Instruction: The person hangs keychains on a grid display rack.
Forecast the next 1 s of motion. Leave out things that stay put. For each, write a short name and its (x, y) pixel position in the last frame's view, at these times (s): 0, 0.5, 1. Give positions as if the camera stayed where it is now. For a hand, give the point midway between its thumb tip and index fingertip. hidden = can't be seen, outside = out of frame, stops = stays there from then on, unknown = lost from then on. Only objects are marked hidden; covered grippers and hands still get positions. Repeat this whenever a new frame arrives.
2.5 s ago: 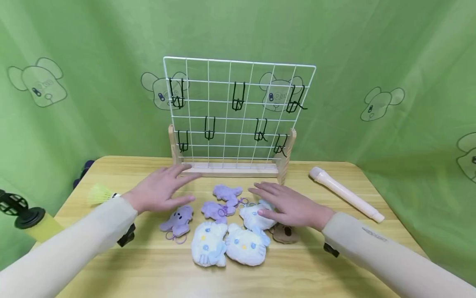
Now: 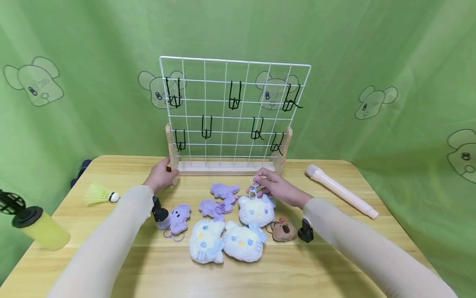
white plush cat keychain: (257, 210) (242, 191) (194, 155)
right hand: (266, 180) (251, 156) (207, 115)

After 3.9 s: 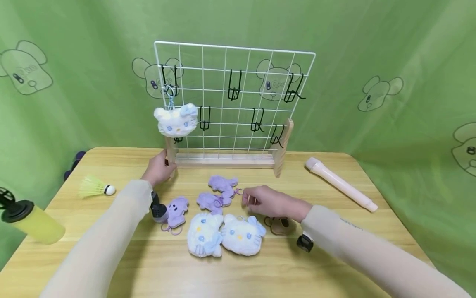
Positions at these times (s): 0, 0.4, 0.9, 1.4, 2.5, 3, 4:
white plush cat keychain: (242, 235) (242, 239) (242, 240) (242, 237) (243, 231) (241, 195) (236, 136)
right hand: (256, 206) (255, 220) (259, 222) (259, 215) (260, 199) (260, 179) (256, 103)

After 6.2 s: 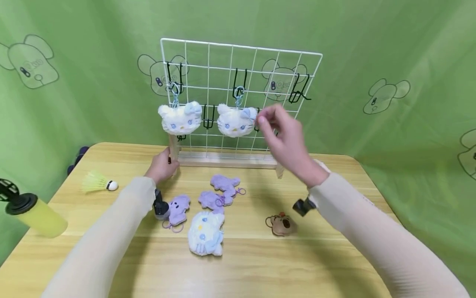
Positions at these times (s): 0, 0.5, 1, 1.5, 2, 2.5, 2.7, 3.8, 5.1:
white plush cat keychain: (206, 233) (206, 233) (200, 239) (193, 240) (188, 240) (189, 241) (197, 237) (237, 215) (277, 167)
right hand: (268, 121) (240, 216) (227, 231) (222, 234) (219, 235) (222, 232) (226, 226) (257, 202) (297, 155)

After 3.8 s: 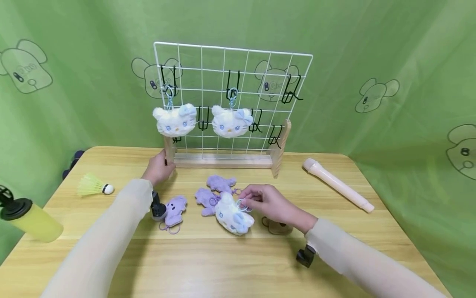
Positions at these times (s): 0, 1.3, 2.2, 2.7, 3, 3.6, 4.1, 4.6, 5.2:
white plush cat keychain: (234, 214) (272, 167) (290, 139) (291, 131) (285, 126) (277, 126) stops
right hand: (252, 201) (290, 154) (317, 108) (315, 96) (307, 92) (301, 95) (305, 101) (307, 130) (235, 189)

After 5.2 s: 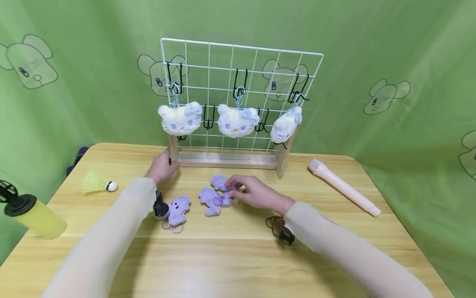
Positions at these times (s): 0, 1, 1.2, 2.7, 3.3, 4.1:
purple plush bunny keychain: (210, 199) (211, 199) (211, 199) (204, 156) (204, 150) (202, 147)
right hand: (239, 189) (236, 199) (236, 197) (225, 129) (221, 131) (220, 132)

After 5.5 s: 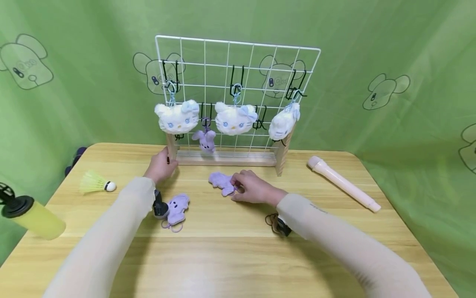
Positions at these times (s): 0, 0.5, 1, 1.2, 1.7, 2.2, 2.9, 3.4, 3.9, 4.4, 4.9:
purple plush bunny keychain: (222, 183) (221, 183) (221, 183) (221, 183) (220, 183) (217, 182) (218, 183) (216, 189) (220, 190) (248, 178) (254, 170)
right hand: (244, 192) (242, 192) (241, 193) (240, 192) (242, 193) (236, 191) (239, 192) (243, 195) (249, 180) (268, 158) (276, 149)

